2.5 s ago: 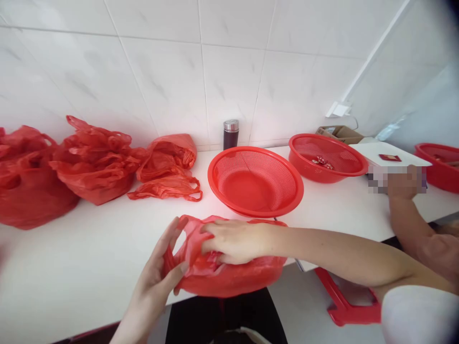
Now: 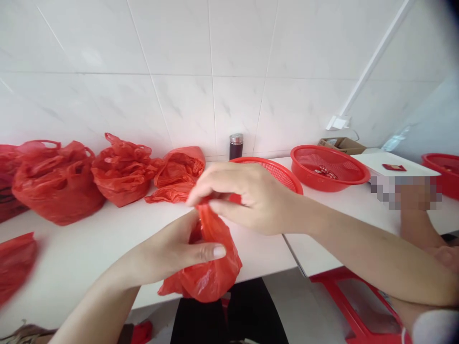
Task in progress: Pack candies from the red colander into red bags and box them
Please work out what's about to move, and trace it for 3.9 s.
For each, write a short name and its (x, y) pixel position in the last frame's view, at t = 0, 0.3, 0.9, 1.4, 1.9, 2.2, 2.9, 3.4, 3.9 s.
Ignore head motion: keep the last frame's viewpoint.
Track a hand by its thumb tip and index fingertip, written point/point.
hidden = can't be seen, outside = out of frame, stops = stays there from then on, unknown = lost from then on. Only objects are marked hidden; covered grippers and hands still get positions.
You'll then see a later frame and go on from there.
red plastic bag: (208, 263) (211, 248) (206, 233) (214, 268) (202, 252) (207, 255) (203, 256) (192, 259) (194, 258)
left hand: (216, 245)/(217, 216) (202, 201)/(189, 224) (203, 227)/(209, 231) (195, 240)/(207, 229) (176, 235)/(185, 233) (180, 232)/(186, 236) (180, 231)/(183, 237) (153, 236)/(150, 257) (181, 244)/(177, 237)
right hand: (212, 198)/(193, 213) (203, 201)/(200, 191) (219, 202)/(210, 191) (214, 236)/(221, 244) (214, 252)/(224, 241) (230, 237)/(238, 237) (222, 243)/(240, 245) (238, 238)/(251, 246) (213, 252)/(207, 245)

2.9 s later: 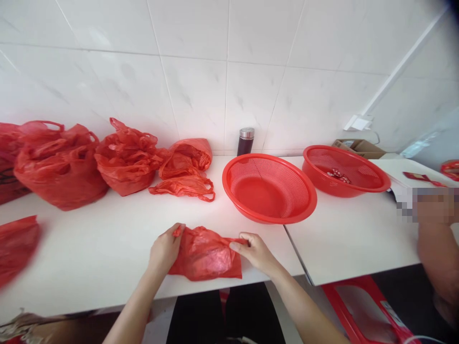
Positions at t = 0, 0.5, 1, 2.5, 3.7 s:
red plastic bag: (207, 255) (196, 258) (197, 256) (206, 254) (202, 255)
left hand: (183, 226)/(186, 232) (156, 230)/(152, 251) (184, 241)/(180, 233) (194, 273)/(199, 265) (156, 259)/(154, 258)
right hand: (228, 244)/(246, 248) (246, 241)/(260, 251) (218, 252)/(211, 244) (214, 264)/(218, 255) (226, 244)/(237, 255)

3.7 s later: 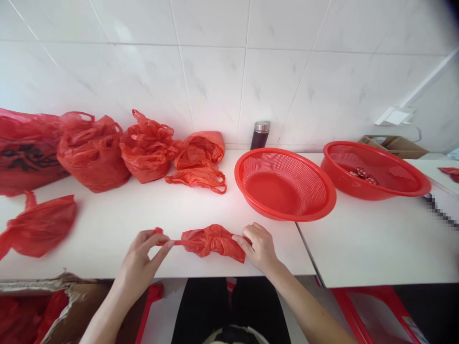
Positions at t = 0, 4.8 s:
left hand: (171, 242)/(169, 241) (45, 225)/(29, 227)
right hand: (236, 235)/(247, 247) (230, 238)/(233, 238)

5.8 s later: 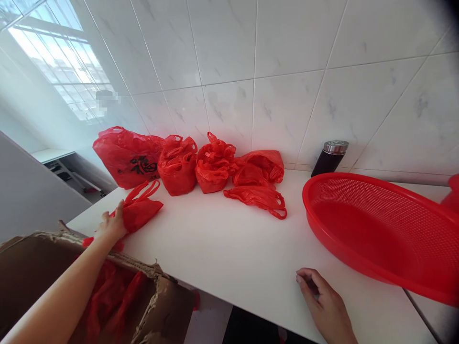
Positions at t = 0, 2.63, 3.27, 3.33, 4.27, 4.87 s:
red plastic bag: (258, 199) (240, 204) (289, 251) (298, 260) (326, 291) outside
red plastic colander: hidden (391, 257) (430, 239) stops
knotted red plastic bag: (138, 212) (185, 217) stops
left hand: (141, 224)/(125, 203) (272, 227)/(268, 222) (279, 247)/(287, 249) (287, 256)/(296, 258) unknown
right hand: (299, 279)/(299, 279) outside outside outside/(383, 341) (427, 310)/(417, 314) outside

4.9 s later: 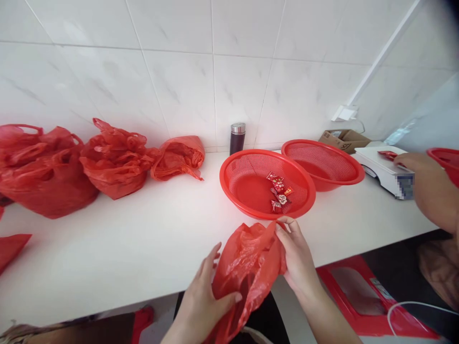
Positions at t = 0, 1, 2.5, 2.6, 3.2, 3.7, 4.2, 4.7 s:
red plastic bag: (245, 272) (222, 261) (222, 246) (222, 252) (242, 249) (240, 246) (228, 248) (226, 248)
red patterned wrapped candies: (277, 183) (277, 183) (277, 183) (277, 183) (277, 183) (275, 185) (234, 237) (231, 243)
left hand: (228, 282)/(214, 245) (193, 246)/(196, 244) (174, 256)/(187, 246) (169, 264)/(188, 246) (202, 257)/(203, 232) (201, 251)/(201, 230) (204, 251)/(201, 228) (204, 256)/(201, 229)
right hand: (278, 223)/(280, 223) (232, 250)/(226, 253) (249, 262)/(232, 229) (253, 259)/(237, 225) (269, 193)/(261, 175) (265, 185)/(264, 183) (242, 249)/(224, 243) (246, 235)/(238, 219)

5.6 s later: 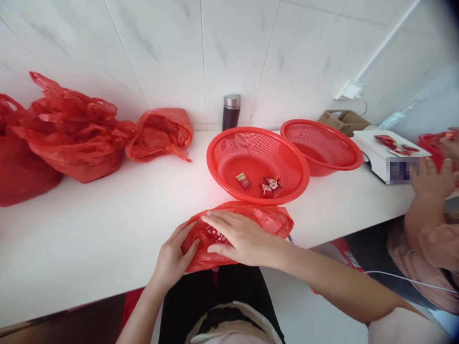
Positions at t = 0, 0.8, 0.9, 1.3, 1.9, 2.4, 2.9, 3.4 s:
red plastic bag: (229, 234) (236, 235) (236, 236) (236, 235) (234, 250) (234, 250) (234, 250) (241, 238)
red patterned wrapped candies: (217, 234) (226, 232) stops
gold and red wrapped candy: (243, 181) (242, 176) (239, 193) hidden hidden hidden (210, 279) (217, 228)
red and white wrapped candies: (270, 186) (270, 186) (269, 186) (267, 187) (274, 164) (241, 230) (242, 229) (232, 238)
small orange wrapped candy: hidden hidden hidden hidden (270, 173) (263, 186) (263, 186) (265, 178)
left hand: (197, 238)/(197, 220) (195, 238)/(194, 219) (195, 238)/(194, 219) (195, 237)/(193, 218) (182, 271)/(179, 260) (217, 277)/(221, 262) (214, 287)/(214, 263) (198, 258)/(196, 240)
right hand: (211, 242)/(204, 216) (243, 178)/(238, 174) (242, 191)/(237, 186) (269, 195)/(262, 183) (272, 170)/(266, 166) (243, 231)/(234, 226) (249, 223)/(238, 213) (265, 182)/(258, 174)

